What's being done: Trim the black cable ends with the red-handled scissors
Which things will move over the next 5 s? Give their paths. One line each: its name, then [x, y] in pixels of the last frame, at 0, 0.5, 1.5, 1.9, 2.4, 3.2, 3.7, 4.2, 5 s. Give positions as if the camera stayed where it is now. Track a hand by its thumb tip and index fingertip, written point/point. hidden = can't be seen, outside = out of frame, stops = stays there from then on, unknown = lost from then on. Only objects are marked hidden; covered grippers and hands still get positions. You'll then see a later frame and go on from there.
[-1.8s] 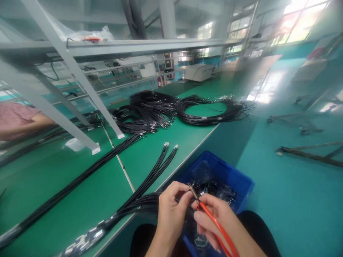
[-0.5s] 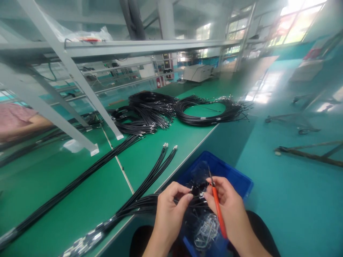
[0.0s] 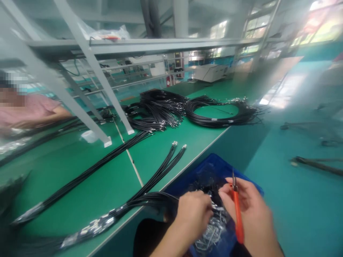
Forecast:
red-handled scissors: [237, 206] [200, 227] [231, 200] [229, 199] [220, 203] [218, 197] [219, 195] [221, 200] [207, 200]
black cable: hidden [168, 168] [208, 194] [208, 195] [204, 193] [200, 187] [199, 189] [199, 187] [195, 185]
left hand: [210, 212]/[213, 215] [168, 176]/[170, 176] [205, 196]/[210, 203] [206, 198]/[210, 204] [205, 194]/[207, 201] [192, 190]/[201, 184] [201, 195]/[204, 200] [200, 191]/[200, 195] [196, 188]/[196, 191]
right hand: [220, 190]/[226, 181] [194, 218]/[193, 217] [215, 186]/[221, 177] [215, 187]/[220, 179] [207, 193]/[211, 184] [207, 186]/[210, 180] [207, 182]/[209, 177] [208, 185]/[215, 174] [203, 190]/[205, 181]

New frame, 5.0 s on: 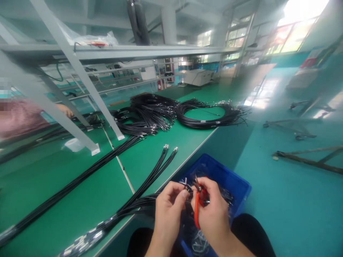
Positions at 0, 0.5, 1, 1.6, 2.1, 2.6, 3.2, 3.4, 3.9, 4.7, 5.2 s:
red-handled scissors: [198, 201] [203, 218] [204, 216] [207, 220] [209, 216] [218, 203] [225, 210] [221, 216] [217, 213] [196, 226] [214, 189]
black cable: [186, 188] [183, 186] [187, 187] [187, 187] [189, 187] [197, 192] [193, 188] [191, 188] [191, 188] hidden hidden
left hand: [188, 190]/[188, 193] [185, 189]/[185, 189] [189, 191]/[189, 191] [187, 189]/[188, 189] [187, 190]/[191, 191] [193, 193]/[195, 197] [190, 191]/[190, 196] [190, 191]/[190, 195] [190, 192]/[189, 196] [146, 185]/[149, 186] [155, 180]/[156, 176]
right hand: [195, 192]/[196, 182] [185, 216]/[186, 211] [187, 211]/[188, 206] [191, 223]/[194, 216] [191, 213]/[193, 210] [201, 190]/[208, 181] [206, 209]/[204, 198] [210, 218]/[201, 210] [200, 211]/[197, 207] [191, 221]/[188, 220] [208, 180]/[212, 171]

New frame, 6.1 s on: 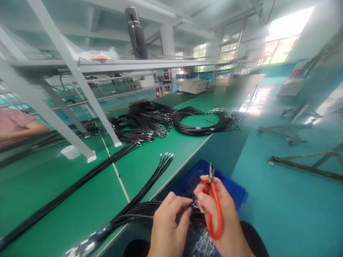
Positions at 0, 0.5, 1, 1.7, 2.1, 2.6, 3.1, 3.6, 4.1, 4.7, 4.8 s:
red-handled scissors: [213, 200] [212, 199] [205, 202] [202, 204] [200, 200] [202, 199] [198, 203] [195, 209] [198, 221] [200, 220] [202, 218]
black cable: [193, 202] [192, 199] [188, 198] [187, 196] [186, 193] [184, 194] [183, 195] [177, 192] [178, 192] [183, 193] [182, 192]
left hand: [188, 208]/[194, 206] [188, 206]/[194, 205] [188, 203]/[190, 203] [189, 197]/[187, 199] [178, 196]/[186, 191] [185, 202]/[188, 206] [187, 202]/[185, 208] [179, 196]/[180, 202] [180, 196]/[183, 197] stops
right hand: [198, 190]/[203, 178] [198, 189]/[204, 180] [195, 191]/[197, 184] [192, 193]/[195, 185] [191, 189]/[194, 183] [191, 188]/[194, 181] [186, 192]/[190, 182] [191, 199]/[192, 187] [178, 221]/[181, 215] [181, 213]/[181, 212] [186, 210]/[185, 210]

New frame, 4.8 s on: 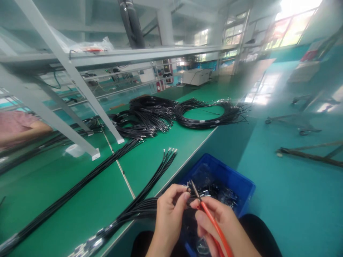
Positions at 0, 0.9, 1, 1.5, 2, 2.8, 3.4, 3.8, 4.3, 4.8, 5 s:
red-handled scissors: [210, 216] [209, 223] [211, 230] [219, 205] [230, 217] [225, 218] [225, 226] [212, 212] [194, 228] [221, 205] [217, 203]
black cable: [188, 189] [190, 189] [191, 189] [199, 198] [192, 193] [192, 195] [192, 193] [173, 202] hidden hidden hidden
black cable: hidden hidden hidden hidden hidden hidden hidden hidden [160, 177] [194, 199] [196, 205]
left hand: [188, 193]/[191, 193] [188, 193]/[193, 195] [189, 193]/[193, 195] [196, 200]/[200, 207] [191, 196]/[191, 200] [191, 198]/[192, 203] [190, 195]/[190, 198] [171, 194]/[175, 194] [158, 183]/[159, 179] [191, 202]/[195, 203] [194, 207]/[198, 211]
right hand: [193, 209]/[191, 207] [193, 229]/[194, 220] [199, 233]/[197, 216] [199, 191]/[206, 184] [214, 218]/[204, 207] [211, 221]/[201, 212] [209, 236]/[205, 224] [197, 201]/[197, 188] [194, 229]/[189, 225] [202, 194]/[208, 181] [200, 192]/[206, 180]

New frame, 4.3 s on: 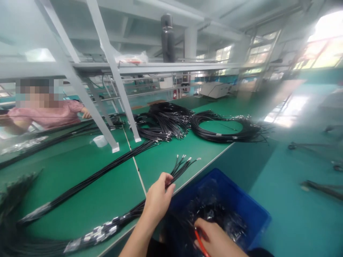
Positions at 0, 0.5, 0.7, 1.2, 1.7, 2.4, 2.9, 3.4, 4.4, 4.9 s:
red-handled scissors: [200, 241] [239, 221] [235, 218] [231, 214] [227, 218] [224, 215] [226, 210] [222, 218] [220, 235] [220, 236]
black cable: [175, 179] [210, 208] [212, 214] [211, 209] [211, 207] [208, 204] [205, 205] [204, 204] [200, 200] [203, 200]
left hand: [172, 184]/[173, 181] [206, 210]/[210, 213] [208, 216]/[212, 221] [209, 215]/[213, 222] [211, 208]/[214, 215] [198, 207]/[207, 204] [205, 210]/[208, 214] [206, 209]/[206, 214] [201, 204]/[203, 206] [204, 204]/[205, 207]
right hand: [200, 243]/[195, 236] [220, 204]/[226, 193] [218, 202]/[224, 192] [218, 200]/[222, 193] [214, 206]/[217, 197] [212, 201]/[215, 194] [211, 197]/[214, 189] [210, 204]/[215, 189] [203, 223]/[200, 220] [203, 224]/[200, 218]

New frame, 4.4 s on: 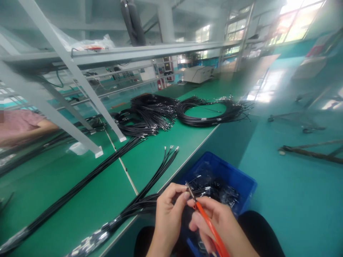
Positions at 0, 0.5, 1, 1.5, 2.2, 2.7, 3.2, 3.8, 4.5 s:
red-handled scissors: [206, 218] [208, 217] [212, 219] [212, 226] [216, 199] [215, 202] [226, 217] [221, 215] [221, 218]
black cable: [187, 188] [190, 188] [189, 188] [191, 187] [200, 195] [200, 196] [192, 188] stops
left hand: [188, 192]/[190, 194] [191, 191]/[193, 194] [190, 191]/[193, 193] [189, 189]/[192, 192] [196, 196]/[199, 203] [195, 196]/[198, 204] [193, 191]/[190, 196] [193, 192]/[190, 196] [192, 194]/[191, 198]
right hand: [188, 212]/[187, 208] [191, 211]/[189, 205] [195, 214]/[194, 210] [198, 226]/[196, 216] [199, 189]/[206, 180] [201, 192]/[207, 181] [214, 218]/[204, 210] [207, 214]/[199, 208] [202, 217]/[200, 214]

